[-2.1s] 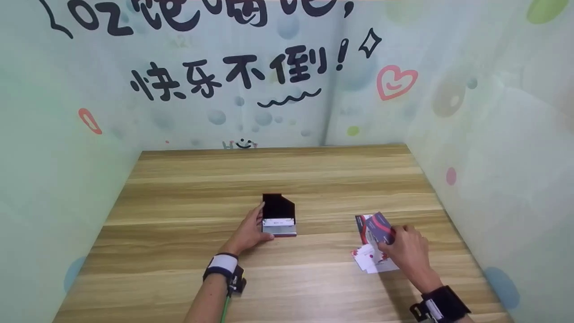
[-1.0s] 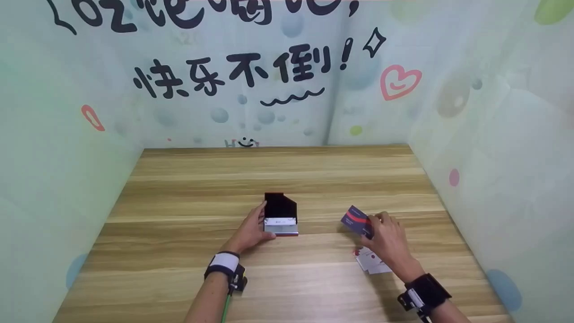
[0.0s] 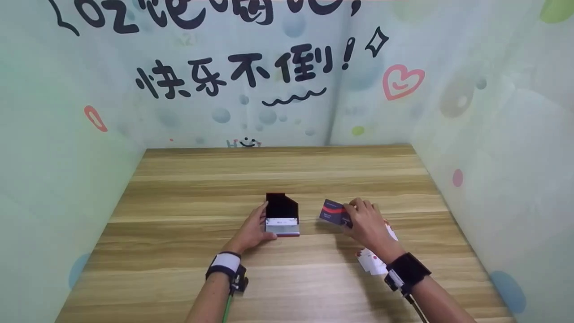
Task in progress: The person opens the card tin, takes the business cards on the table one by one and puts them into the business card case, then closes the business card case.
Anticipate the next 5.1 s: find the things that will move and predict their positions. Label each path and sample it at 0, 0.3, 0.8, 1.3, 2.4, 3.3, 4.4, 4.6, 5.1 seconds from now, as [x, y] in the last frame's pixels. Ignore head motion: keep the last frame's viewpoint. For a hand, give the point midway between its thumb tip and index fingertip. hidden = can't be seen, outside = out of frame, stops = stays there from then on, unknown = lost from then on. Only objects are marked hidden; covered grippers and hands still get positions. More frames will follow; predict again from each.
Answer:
navy business card with red stripe: [335, 214] [327, 213] [314, 212] [303, 210] [281, 212] [279, 216] [279, 221] stops
right hand: [342, 210] [334, 210] [320, 208] [310, 206] [290, 206] [287, 207] [281, 216] [280, 219] [280, 222]

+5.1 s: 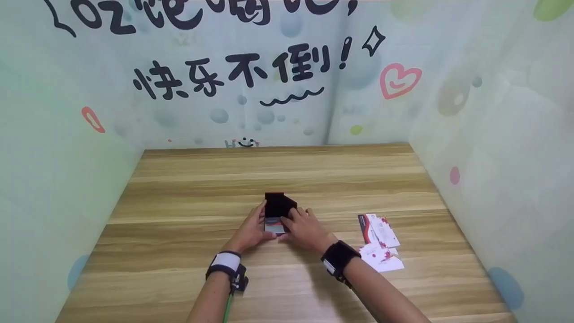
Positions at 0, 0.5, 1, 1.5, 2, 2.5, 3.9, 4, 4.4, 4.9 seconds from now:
right hand: [279, 222] [284, 217] [297, 212] [310, 210] [330, 208] [349, 209] [389, 231] stops

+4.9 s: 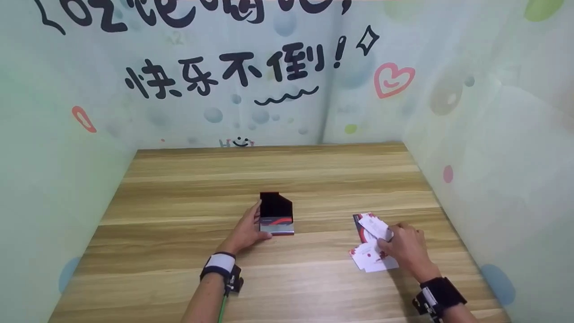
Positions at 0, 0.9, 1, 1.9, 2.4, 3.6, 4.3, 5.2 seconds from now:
white business card with red flowers: [376, 227] [359, 214] [356, 213] [332, 208] [315, 208] [283, 208] [276, 212] [275, 215]
right hand: [382, 232] [371, 214] [368, 213] [341, 208] [326, 206] [293, 203] [284, 207] [279, 215]

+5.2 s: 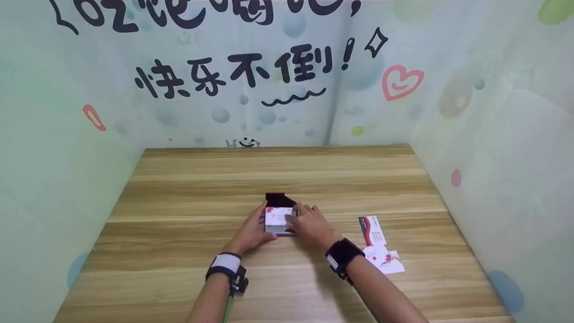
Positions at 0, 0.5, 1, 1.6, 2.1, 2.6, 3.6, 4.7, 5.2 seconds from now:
white business card with red and navy wave: [371, 230] [371, 230] [371, 230] [371, 230] [371, 230] [371, 230] [372, 229] [372, 225] [363, 220]
right hand: [284, 216] [284, 220] [285, 221] [287, 221] [316, 212] [338, 211] [369, 226] [375, 229] [367, 219]

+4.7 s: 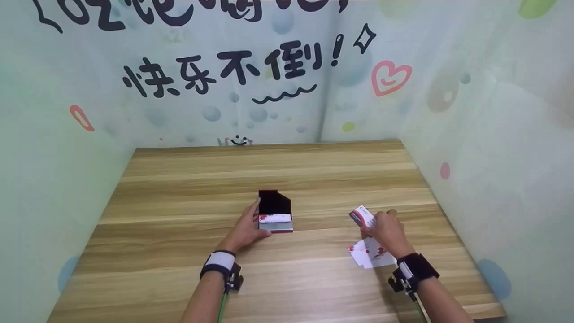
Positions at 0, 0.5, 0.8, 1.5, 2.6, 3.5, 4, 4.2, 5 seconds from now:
white business card with red and navy wave: [363, 218] [355, 214] [346, 208] [328, 203] [289, 206] [274, 210] [273, 210] stops
right hand: [367, 222] [359, 213] [350, 206] [333, 199] [294, 201] [275, 206] [277, 206] [278, 206] [279, 214]

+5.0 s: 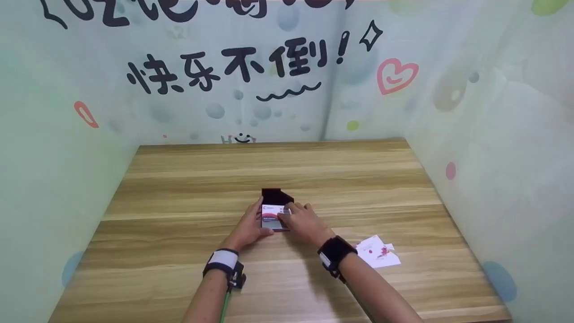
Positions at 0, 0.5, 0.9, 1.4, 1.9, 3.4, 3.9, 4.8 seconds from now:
right hand: [282, 212] [278, 218] [276, 220] [286, 222] [305, 230] [372, 245] stops

